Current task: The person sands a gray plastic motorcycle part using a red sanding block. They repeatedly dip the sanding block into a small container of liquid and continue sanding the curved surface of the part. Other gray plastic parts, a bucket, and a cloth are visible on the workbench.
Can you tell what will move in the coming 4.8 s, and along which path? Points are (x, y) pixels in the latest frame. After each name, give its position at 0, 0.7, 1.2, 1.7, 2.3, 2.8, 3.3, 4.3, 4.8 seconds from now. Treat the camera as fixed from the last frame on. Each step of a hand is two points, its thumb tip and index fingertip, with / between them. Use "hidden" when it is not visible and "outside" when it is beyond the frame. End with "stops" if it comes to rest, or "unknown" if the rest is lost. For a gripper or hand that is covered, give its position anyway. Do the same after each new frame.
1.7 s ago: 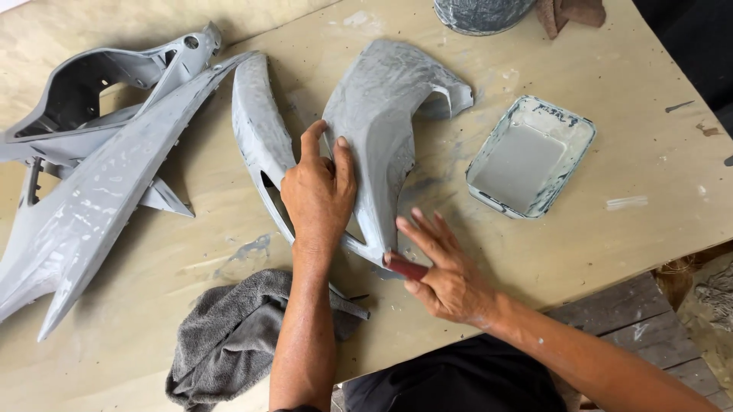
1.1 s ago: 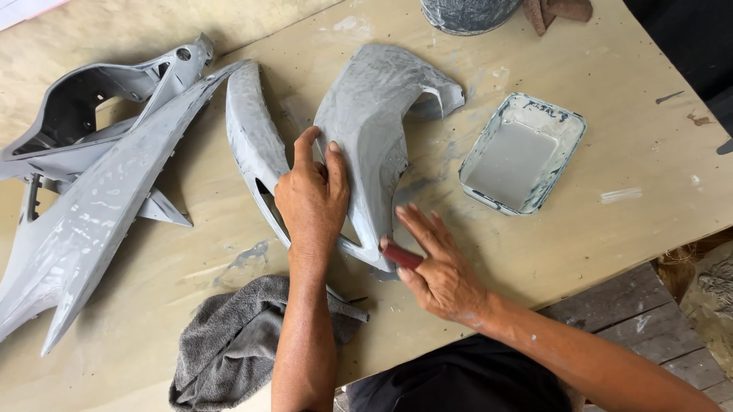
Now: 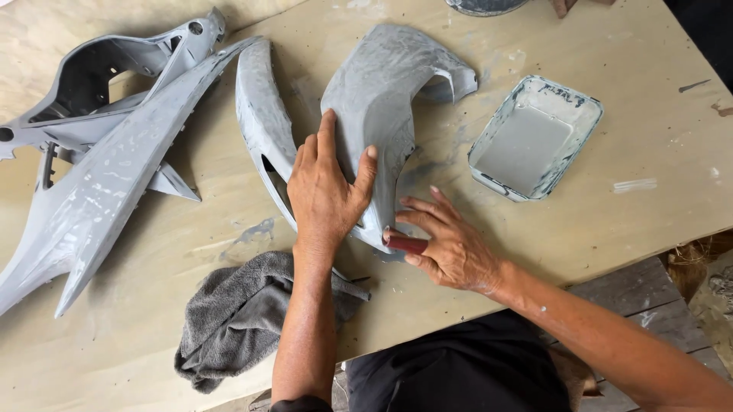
red sanding block: (407, 243) (404, 228) (409, 243) (407, 251) (405, 228) (406, 227) (403, 225) (403, 232) (402, 219)
left hand: (372, 150)/(331, 115) (371, 149)/(333, 116) (371, 149)/(334, 116) (366, 148)/(333, 117) (353, 144)/(334, 118) stops
right hand: (406, 258)/(394, 240) (404, 244)/(387, 224) (409, 256)/(393, 242) (409, 264)/(391, 249) (404, 244)/(382, 222) (405, 243)/(384, 226) (403, 240)/(381, 219) (402, 245)/(382, 226) (400, 231)/(396, 224)

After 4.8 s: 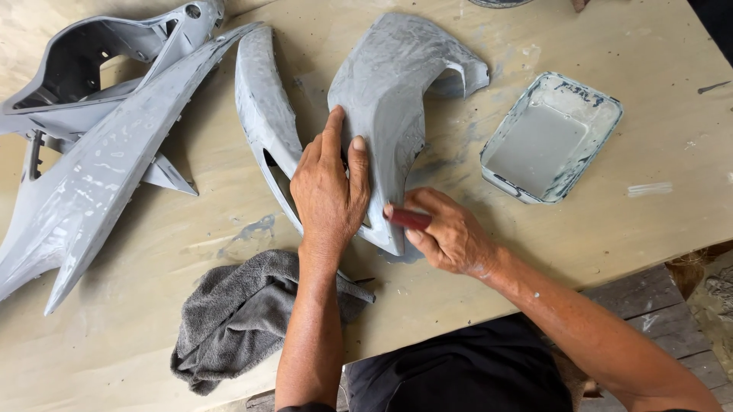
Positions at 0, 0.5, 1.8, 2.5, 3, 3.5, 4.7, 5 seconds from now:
red sanding block: (409, 217) (409, 197) (409, 189) (413, 174) (400, 170) (397, 175) (398, 153) (397, 143)
right hand: (408, 231)/(403, 223) (408, 210)/(399, 206) (408, 197)/(396, 195) (416, 195)/(413, 180) (404, 184)/(381, 154) (402, 191)/(378, 164) (401, 166)/(379, 137) (401, 160)/(379, 131)

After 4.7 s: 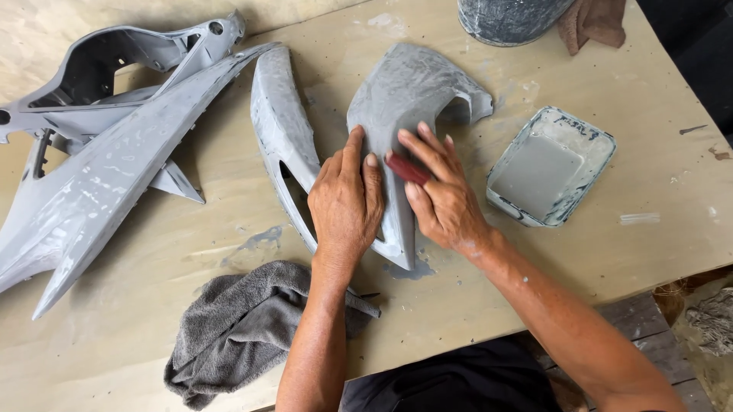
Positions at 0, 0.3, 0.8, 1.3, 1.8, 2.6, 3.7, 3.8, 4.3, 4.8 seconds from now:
red sanding block: (408, 169) (407, 160) (405, 152) (407, 153) (411, 161) (418, 141) (456, 155) (495, 157) (475, 162) (454, 168)
left hand: (370, 156)/(359, 129) (369, 157)/(358, 130) (368, 157)/(357, 129) (368, 158)/(359, 130) (370, 159)/(361, 130) (371, 157)/(362, 129) (381, 156)/(360, 128) (385, 156)/(362, 127) (521, 200)/(518, 190) (540, 192)/(514, 193)
right hand: (410, 182)/(391, 154) (410, 175)/(391, 149) (410, 166)/(394, 140) (412, 165)/(395, 133) (414, 177)/(395, 145) (422, 160)/(409, 126) (457, 168)/(444, 171) (488, 170)/(489, 178) (528, 180)/(530, 180) (541, 178)/(547, 181)

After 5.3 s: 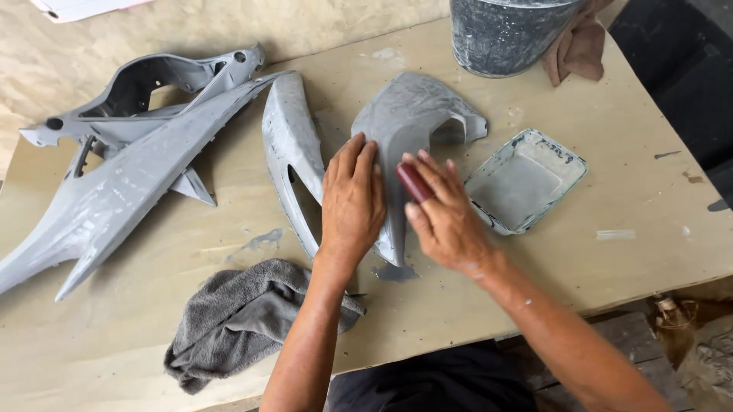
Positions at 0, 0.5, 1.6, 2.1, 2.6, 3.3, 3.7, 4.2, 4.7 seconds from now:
red sanding block: (415, 182) (408, 199) (411, 213) (411, 227) (405, 245) (407, 247) (404, 244) (406, 257) (404, 258)
right hand: (410, 205)/(402, 174) (407, 223)/(392, 187) (411, 237)/(396, 199) (409, 250)/(395, 213) (405, 270)/(388, 232) (412, 267)/(393, 242) (408, 259)/(397, 240) (412, 271)/(391, 251) (409, 274)/(386, 251)

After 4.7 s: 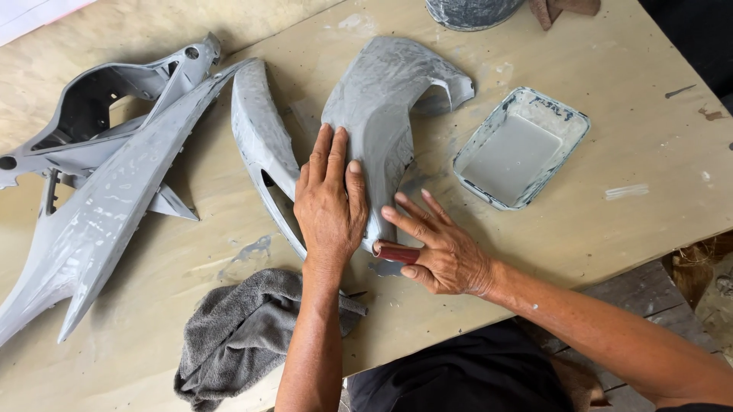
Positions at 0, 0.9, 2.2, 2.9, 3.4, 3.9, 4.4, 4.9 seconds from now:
red sanding block: (396, 253) (404, 242) (393, 193) (395, 213) (390, 169) (392, 176) (373, 145) (380, 163)
gray V-shaped plastic fairing: (365, 142) (367, 143) (368, 139) (367, 140) (360, 140) (361, 137) (350, 111) (349, 106)
left hand: (355, 164)/(344, 130) (352, 164)/(343, 129) (359, 171)/(341, 132) (351, 173)/(343, 136) (355, 177)/(342, 140) (370, 186)/(341, 144) (347, 148)/(323, 113) (342, 139)/(326, 108)
right hand: (403, 271)/(376, 248) (408, 252)/(385, 235) (397, 207)/(383, 191) (396, 226)/(374, 206) (392, 187)/(367, 156) (391, 193)/(368, 162) (374, 161)/(351, 132) (377, 181)/(358, 149)

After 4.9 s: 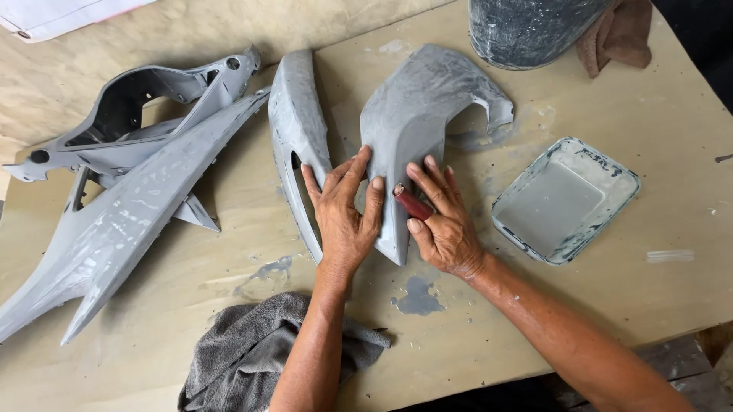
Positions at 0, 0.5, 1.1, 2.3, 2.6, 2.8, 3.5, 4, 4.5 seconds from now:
red sanding block: (413, 204) (406, 219) (399, 255) (401, 243) (403, 232) (405, 255) (402, 220) (399, 223) (399, 233)
gray V-shaped plastic fairing: (391, 147) (378, 147) (370, 150) stops
left hand: (381, 178)/(368, 146) (366, 178)/(360, 155) (358, 175)/(356, 158) (356, 174)/(357, 156) stops
right hand: (409, 221)/(393, 188) (406, 234)/(383, 205) (403, 265)/(379, 248) (400, 257)/(377, 233) (404, 242)/(380, 220) (407, 265)/(385, 249) (399, 233)/(380, 206) (397, 238)/(375, 209) (398, 247)/(376, 220)

